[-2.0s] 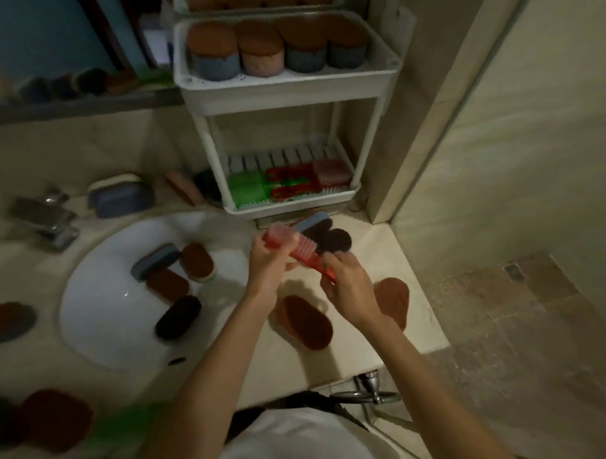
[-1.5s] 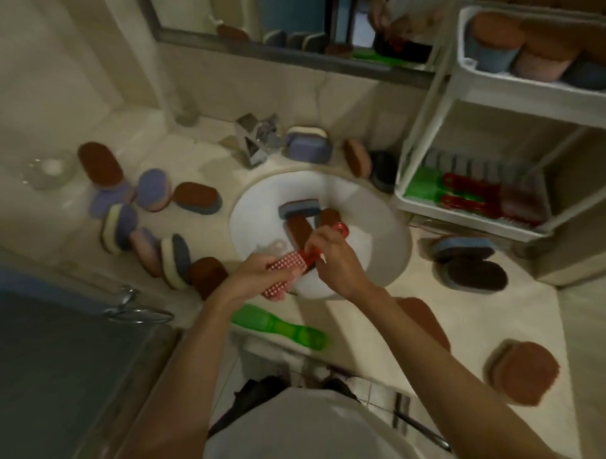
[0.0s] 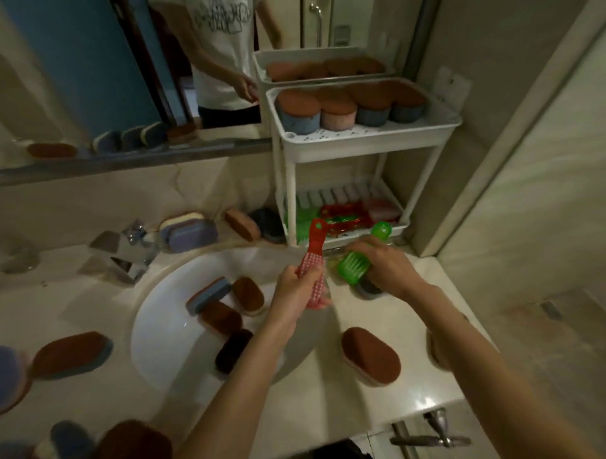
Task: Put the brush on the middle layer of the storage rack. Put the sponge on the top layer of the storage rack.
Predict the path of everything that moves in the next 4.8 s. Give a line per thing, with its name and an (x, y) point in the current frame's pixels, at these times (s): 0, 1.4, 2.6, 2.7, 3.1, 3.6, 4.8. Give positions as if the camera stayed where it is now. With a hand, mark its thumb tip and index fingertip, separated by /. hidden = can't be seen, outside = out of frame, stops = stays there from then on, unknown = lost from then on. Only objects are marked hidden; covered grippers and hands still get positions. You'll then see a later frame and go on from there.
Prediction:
red scrub brush: (313, 260) (331, 211) stops
green scrub brush: (363, 256) (352, 209) stops
blue sponge with brown top: (362, 261) (362, 261) (362, 261) (362, 261) (363, 261) (345, 255) (354, 122)
dark gray sponge with brown top: (369, 287) (369, 287) (369, 287) (369, 287) (373, 281) (383, 273) (401, 97)
left hand: (319, 264)/(316, 270) (336, 217)/(332, 227) (330, 211)/(331, 225) (333, 214)/(332, 221) (356, 277)/(340, 252) (333, 273)/(327, 255) (338, 131)/(329, 113)
right hand: (370, 268)/(345, 243) (362, 212)/(340, 205) (372, 215)/(355, 201) (377, 227)/(368, 215) (385, 286)/(381, 262) (388, 287)/(396, 260) (420, 60)/(414, 84)

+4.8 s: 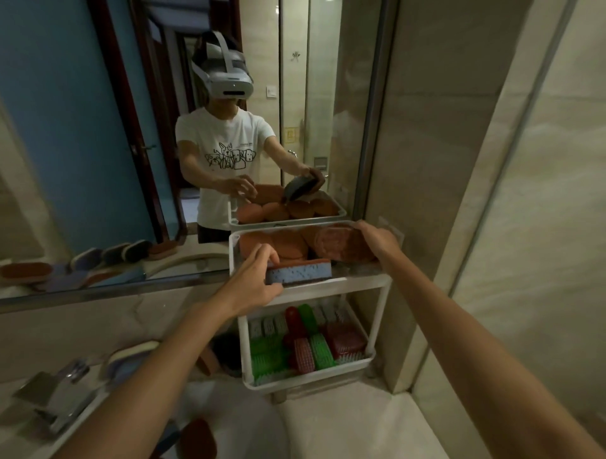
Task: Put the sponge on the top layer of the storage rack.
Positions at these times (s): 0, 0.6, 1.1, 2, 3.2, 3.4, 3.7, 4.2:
blue sponge with brown top: (299, 272) (284, 265) (292, 273) (303, 271) (294, 272) stops
dark gray sponge with brown top: (345, 245) (345, 253) (345, 259) (348, 268) (358, 264) stops
pink sponge with brown top: hidden hidden hidden hidden outside outside outside (285, 352)
tan sponge with worn brown top: outside outside outside outside outside outside outside (340, 350)
left hand: (284, 281)/(276, 265) (282, 273)/(274, 251) (290, 276)/(288, 262) (294, 273)/(295, 259) outside outside outside (286, 350)/(273, 339)
right hand: (355, 220)/(356, 234) (354, 224)/(358, 242) (349, 235)/(354, 251) (344, 265)/(330, 258) outside outside outside (327, 378)/(347, 358)

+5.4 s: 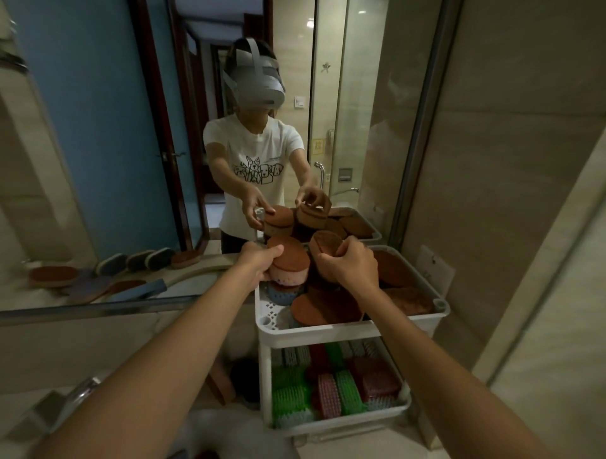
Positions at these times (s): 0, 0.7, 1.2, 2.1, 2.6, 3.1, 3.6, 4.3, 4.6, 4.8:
tan sponge with worn brown top: (328, 254) (320, 256) (320, 257) (322, 263) stops
yellow sponge with brown top: hidden hidden hidden hidden outside outside outside outside outside (178, 367)
pink sponge with brown top: outside outside outside outside outside outside outside outside (176, 446) (248, 343)
left hand: (283, 246)/(276, 250) (278, 248)/(264, 242) (292, 251)/(274, 238) (245, 235)/(243, 237) outside outside outside outside (77, 456)/(64, 430) (172, 339)/(159, 325)
right hand: (318, 246)/(338, 256) (308, 248)/(316, 246) (312, 257)/(310, 242) (280, 264)/(276, 253) outside outside outside outside outside (216, 381)/(254, 367)

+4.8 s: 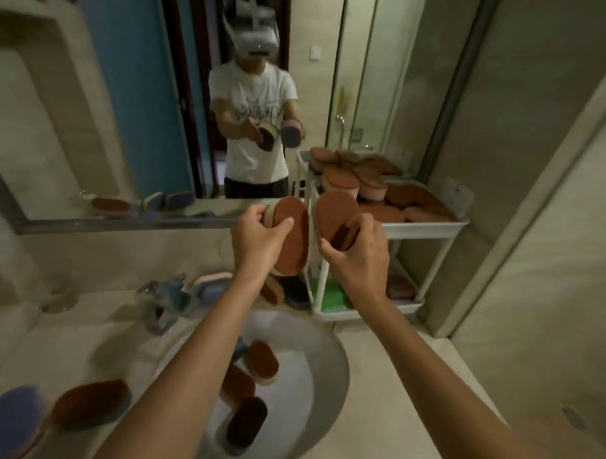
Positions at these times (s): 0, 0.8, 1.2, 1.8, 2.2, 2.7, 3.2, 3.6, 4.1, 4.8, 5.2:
yellow sponge with brown top: (288, 236) (366, 162) (365, 167) (397, 150) (427, 178) (423, 185) stops
pink sponge with brown top: (338, 221) (400, 174) (393, 180) (398, 184) stops
left hand: (290, 212)/(273, 207) (362, 147)/(364, 153) (361, 155)/(364, 158) (393, 136)/(392, 139) (400, 180)/(389, 167) (398, 183)/(388, 172) (379, 146)/(375, 145) (232, 257)/(237, 260) outside outside outside
right hand: (321, 240)/(346, 232) (390, 168)/(388, 170) (380, 177)/(380, 182) (399, 164)/(403, 140) (418, 175)/(420, 164) (414, 193)/(409, 174) (399, 177)/(390, 171) (257, 277)/(247, 277) outside outside/(107, 445) outside/(98, 435)

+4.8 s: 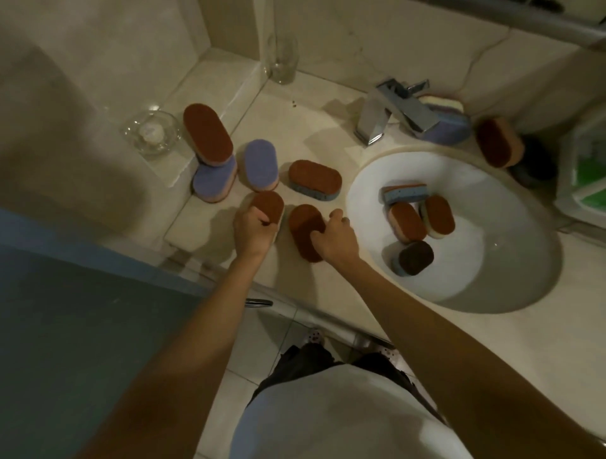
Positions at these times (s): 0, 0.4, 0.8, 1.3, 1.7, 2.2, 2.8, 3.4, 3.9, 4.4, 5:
yellow sponge with brown top and purple base: (265, 213) (265, 215) (351, 134) outside outside outside outside outside outside stops
pink sponge with brown top and purple base: (308, 232) (310, 227) (432, 140) outside outside outside outside outside outside stops
left hand: (271, 223)/(267, 220) (282, 229)/(243, 204) (364, 156)/(338, 113) outside outside outside outside outside outside (331, 183)/(330, 180) (276, 174)/(255, 162)
right hand: (313, 231)/(330, 217) (304, 248)/(324, 207) (427, 167)/(462, 115) outside outside outside outside outside outside (377, 190)/(368, 173) (308, 193)/(317, 172)

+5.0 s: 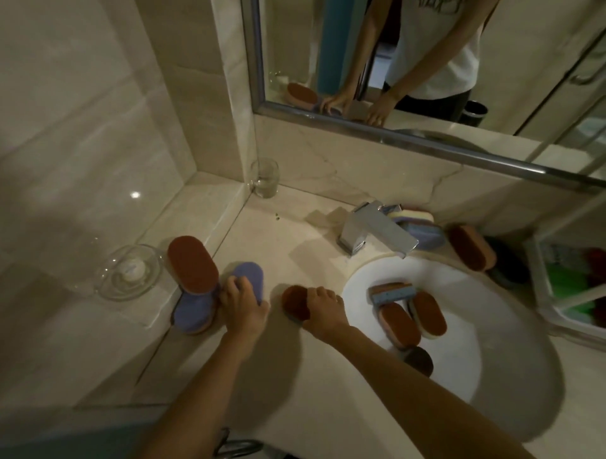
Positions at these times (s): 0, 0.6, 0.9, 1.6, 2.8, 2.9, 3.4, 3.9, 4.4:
pink sponge with brown top and purple base: (246, 284) (285, 294) (283, 287) outside outside outside outside outside outside
gray-blue sponge with brown top: (301, 303) (323, 326) (337, 316) outside outside outside outside outside outside
left hand: (264, 298)/(242, 286) (272, 298)/(267, 288) (284, 293)/(265, 282) outside/(587, 100) outside outside outside outside outside
right hand: (299, 318)/(305, 291) (315, 343)/(337, 307) (328, 327)/(350, 302) outside outside outside outside outside outside

